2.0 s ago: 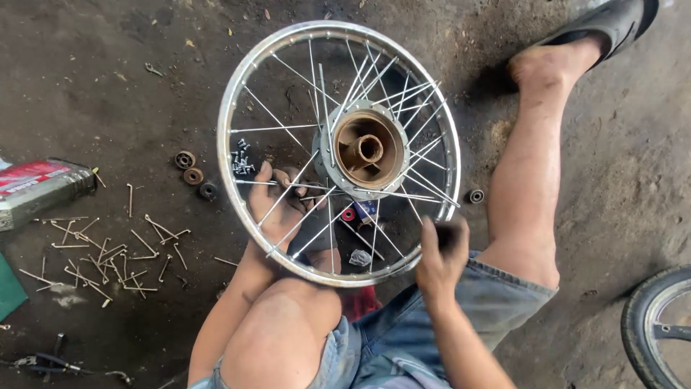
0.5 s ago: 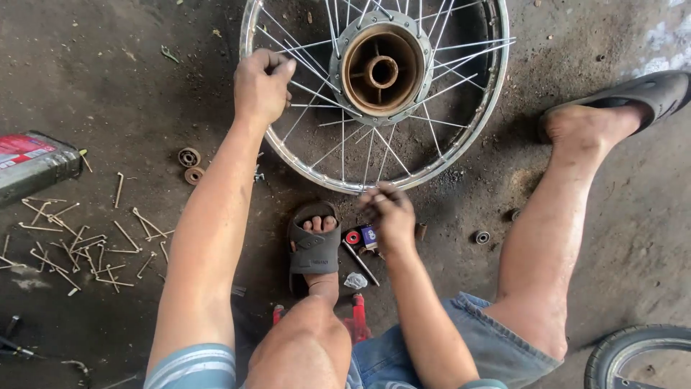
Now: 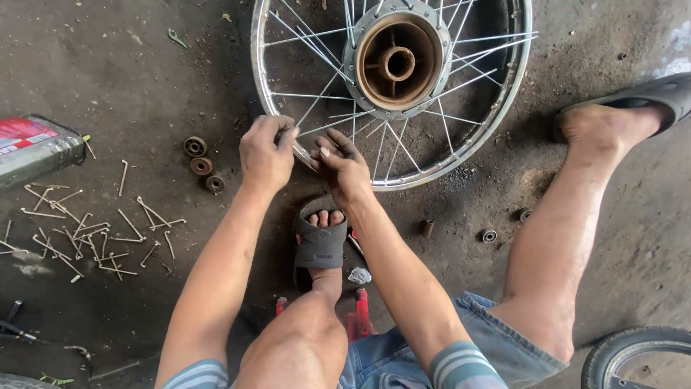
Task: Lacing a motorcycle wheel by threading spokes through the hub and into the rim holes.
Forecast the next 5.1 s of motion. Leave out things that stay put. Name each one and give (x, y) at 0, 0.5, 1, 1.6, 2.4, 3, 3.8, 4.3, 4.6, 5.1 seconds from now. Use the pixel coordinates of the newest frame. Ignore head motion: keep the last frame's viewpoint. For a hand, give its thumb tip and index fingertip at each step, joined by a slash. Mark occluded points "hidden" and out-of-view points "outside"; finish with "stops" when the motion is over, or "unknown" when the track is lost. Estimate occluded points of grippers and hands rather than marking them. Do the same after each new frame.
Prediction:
left hand: (293, 130)/(289, 124) (302, 165)/(301, 158) (272, 138)/(275, 132) (278, 131)/(283, 137) (278, 131)/(279, 140) (286, 126)/(283, 131) (337, 170)/(332, 170) (336, 162)/(338, 158) (331, 148)/(332, 147) (347, 172)/(347, 167)
right hand: (323, 150)/(330, 132) (307, 158)/(300, 145) (311, 121)/(303, 124) (310, 121)/(302, 123) (308, 121)/(300, 125) (308, 126)/(303, 126) (404, 184)/(390, 174) (410, 190)/(401, 172) (408, 188)/(404, 174) (406, 186)/(402, 172)

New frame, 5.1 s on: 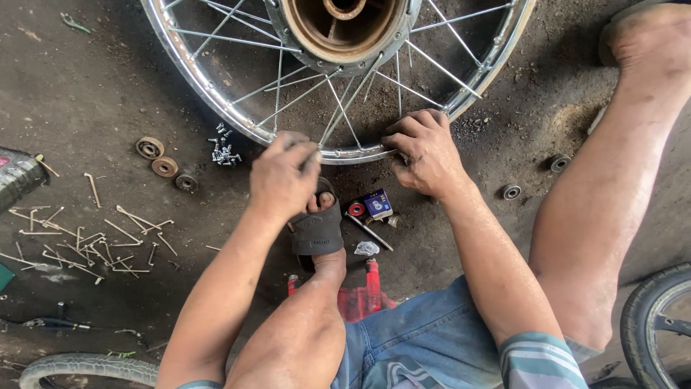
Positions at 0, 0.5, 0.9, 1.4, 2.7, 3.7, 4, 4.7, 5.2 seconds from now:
spoked motorcycle wheel with chrome rim and rusty hub: (341, 11) outside (327, 5) (330, 27) (329, 22) (317, 65) (313, 70) (315, 71) (320, 67)
left hand: (319, 158)/(318, 150) (366, 180)/(362, 171) (294, 147)/(279, 145) (241, 120)/(232, 122) (327, 176)/(339, 198) (312, 204)/(309, 209) (279, 201)/(282, 228) (224, 181)/(229, 186) (237, 183)/(241, 195)
right hand: (394, 160)/(386, 146) (359, 146)/(373, 143) (427, 114)/(438, 115) (382, 149)/(384, 139) (388, 156)/(385, 155) (346, 196)/(349, 186) (340, 191)/(341, 185) (311, 214)/(313, 207) (300, 215)/(305, 204)

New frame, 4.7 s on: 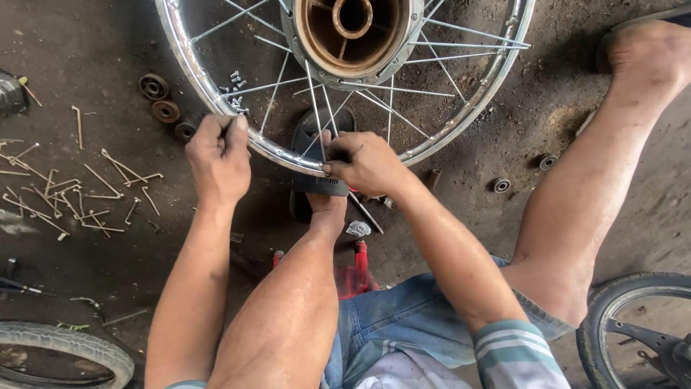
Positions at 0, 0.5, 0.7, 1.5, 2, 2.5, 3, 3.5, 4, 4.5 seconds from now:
spoked motorcycle wheel with chrome rim and rusty hub: (350, 19) (354, 18) (353, 15) (358, 12) (358, 11) outside (329, 1) outside stops
left hand: (239, 122)/(242, 129) (249, 129)/(249, 146) (242, 132)/(246, 142) (168, 13)/(159, 10) (183, 15)/outside (217, 95)/(219, 84) (269, 131)/(268, 130) (273, 138)/(268, 136) (273, 147)/(271, 138) (278, 148)/(270, 138)
right hand: (324, 168)/(325, 163) (312, 168)/(316, 159) (287, 160)/(294, 153) (274, 163)/(255, 126) (280, 161)/(255, 123) (350, 165)/(324, 153) (393, 135)/(385, 134) (283, 118)/(294, 116) (282, 118)/(285, 116) (281, 116)/(285, 114)

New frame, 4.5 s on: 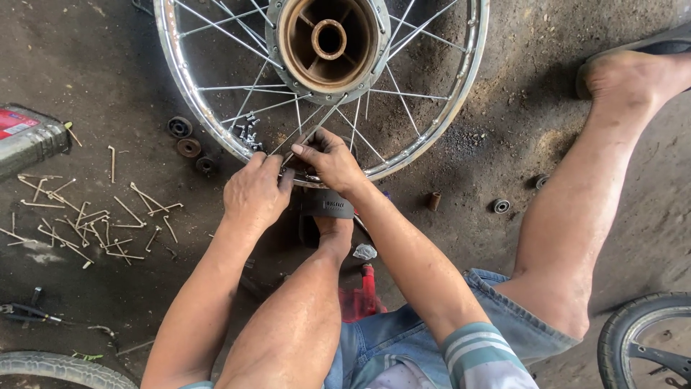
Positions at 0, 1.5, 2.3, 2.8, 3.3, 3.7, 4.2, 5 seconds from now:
left hand: (289, 176)/(281, 167) (275, 164)/(285, 188) (287, 139)/(256, 115) (256, 103)/(252, 101) (264, 114)/(258, 113) (263, 111)/(260, 114) (257, 133)/(260, 130) (231, 115)/(234, 119)
right hand: (291, 147)/(295, 145) (290, 148)/(294, 146) (298, 116)/(308, 100) (312, 115)/(306, 106) (319, 121)/(315, 124) (393, 114)/(395, 114) (296, 140)/(292, 119) (285, 101)/(272, 94)

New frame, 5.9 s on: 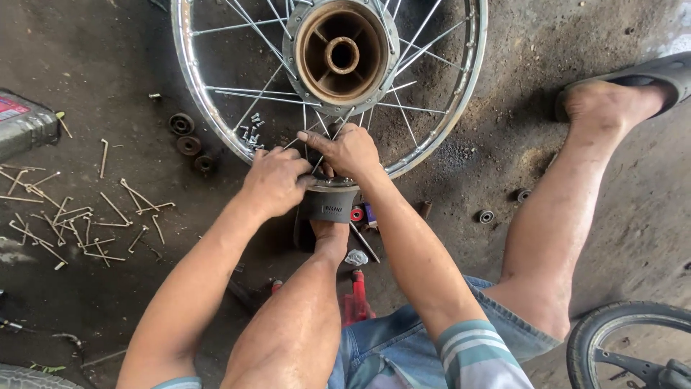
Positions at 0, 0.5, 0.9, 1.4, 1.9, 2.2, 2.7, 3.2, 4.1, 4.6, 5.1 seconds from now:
spoked motorcycle wheel with chrome rim and rusty hub: (336, 53) (341, 62) (339, 63) (348, 54) (358, 50) (358, 57) (351, 61) (350, 63) (349, 68) (354, 55) (351, 39)
left hand: (314, 181)/(308, 176) (308, 156)/(310, 157) (306, 153)/(309, 154) (175, 174)/(173, 171) (152, 118)/(148, 102) (167, 109)/(165, 109) (283, 172)/(279, 174) (276, 175)/(272, 179) (282, 188)/(277, 186) unknown
right hand: (299, 139)/(322, 151) (344, 141)/(346, 132) (309, 152)/(319, 144) (308, 139)/(310, 139) (314, 141)/(318, 148) (315, 142)/(315, 145) (312, 136)/(311, 143) (309, 140)/(309, 146) (315, 143)/(314, 150) (470, 132)/(480, 124) (649, 136)/(686, 75)

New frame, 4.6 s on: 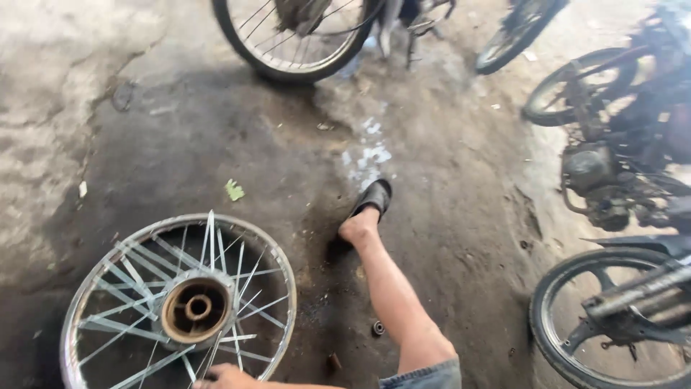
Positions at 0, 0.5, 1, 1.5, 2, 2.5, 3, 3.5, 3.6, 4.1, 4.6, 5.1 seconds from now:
spoked motorcycle wheel with chrome rim and rusty hub: (186, 311) (188, 303) (195, 309) (179, 371) (185, 308) (193, 312) (191, 312) (194, 309) (195, 311) (182, 320) stops
right hand: (293, 292)/(295, 284) (381, 224)/(368, 196) outside/(202, 384) (365, 221)/(332, 225) (317, 220)/(295, 239) outside/(214, 384) outside/(215, 384) outside outside outside outside outside

